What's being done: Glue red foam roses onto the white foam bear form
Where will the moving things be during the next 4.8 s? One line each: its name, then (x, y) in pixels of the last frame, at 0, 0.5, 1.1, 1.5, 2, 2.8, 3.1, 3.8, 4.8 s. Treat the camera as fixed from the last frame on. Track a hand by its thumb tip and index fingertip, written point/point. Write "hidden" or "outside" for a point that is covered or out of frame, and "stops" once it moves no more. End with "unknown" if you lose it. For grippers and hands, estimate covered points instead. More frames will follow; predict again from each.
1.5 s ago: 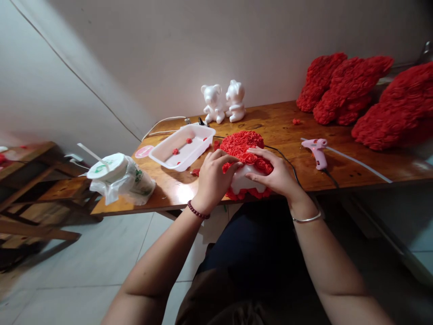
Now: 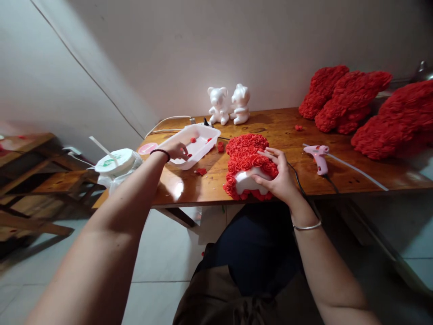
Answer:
red foam rose: hidden (206, 150) (232, 176) (231, 176) (232, 177) hidden hidden hidden hidden
right hand: (250, 179)/(265, 152) (250, 179)/(265, 153) (251, 179)/(266, 152) (251, 180)/(266, 152) (250, 179)/(265, 153) (250, 179)/(265, 153) (250, 178)/(264, 153) (250, 178)/(263, 153) (251, 176)/(251, 159)

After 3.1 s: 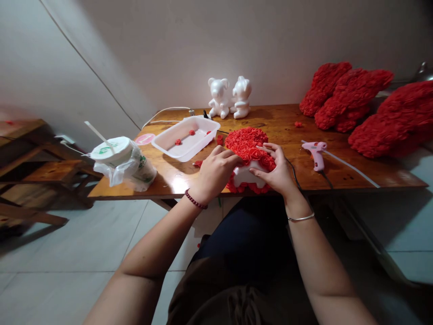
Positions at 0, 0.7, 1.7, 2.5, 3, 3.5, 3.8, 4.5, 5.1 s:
red foam rose: hidden hidden hidden hidden hidden hidden (192, 136) (228, 167) (229, 166)
left hand: (238, 163)/(242, 165) (248, 159)/(249, 157) (246, 156)/(240, 151) (191, 160)/(193, 151) (194, 158)/(197, 154) unknown
right hand: (248, 171)/(263, 147) (248, 170)/(262, 146) (249, 168)/(249, 152) (250, 178)/(269, 150) (251, 181)/(274, 154) (248, 179)/(273, 152) (246, 174)/(262, 151) (247, 173)/(260, 142) (248, 171)/(257, 146)

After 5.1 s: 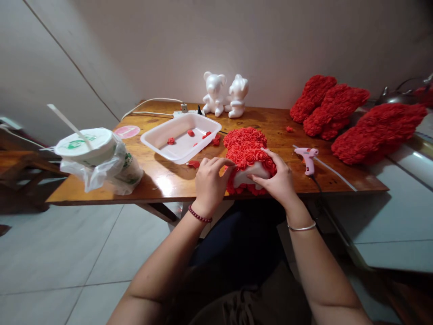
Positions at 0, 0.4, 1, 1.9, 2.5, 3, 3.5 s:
foam bear partly covered in red roses: (248, 160) (248, 160) (248, 160) (250, 162) (250, 162) (248, 160) (253, 139)
left hand: (234, 166)/(233, 167) (234, 171)/(237, 168) (235, 169)/(236, 170) (225, 188)/(219, 165) (215, 178)/(212, 163) (234, 184)/(228, 170) (227, 176)/(223, 162)
right hand: (250, 175)/(260, 150) (249, 175)/(260, 151) (249, 175)/(260, 151) (275, 174)/(291, 148) (288, 183)/(290, 181) (253, 179)/(265, 167) (258, 182)/(277, 161)

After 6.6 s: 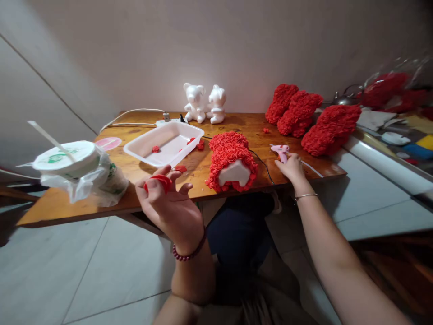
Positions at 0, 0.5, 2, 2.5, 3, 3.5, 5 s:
pink hot glue gun: (281, 151) (285, 149) (239, 195) (241, 194) (248, 191) (255, 188) (270, 188)
red foam rose: (160, 183) (176, 175) (199, 182) stops
left hand: (155, 183)/(163, 180) (181, 173)/(175, 176) (202, 183)/(206, 178) stops
right hand: (275, 164)/(286, 158) (282, 152)/(284, 157) (240, 196)/(243, 199) (245, 195)/(246, 200) (251, 193)/(252, 198) (258, 190)/(261, 199) (262, 187)/(267, 198)

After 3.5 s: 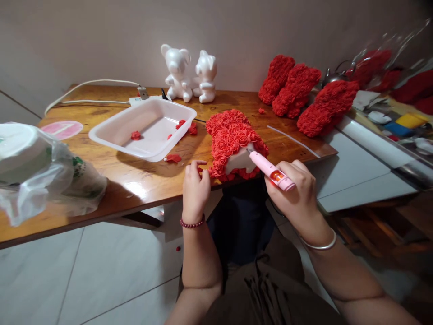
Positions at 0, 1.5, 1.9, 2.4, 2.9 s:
pink hot glue gun: (272, 172) (285, 171) (286, 172) (287, 173) (281, 162)
right hand: (273, 175)/(280, 185) (274, 171)/(280, 182) (275, 174)/(278, 181) (277, 175)/(280, 183) (271, 164)/(278, 176)

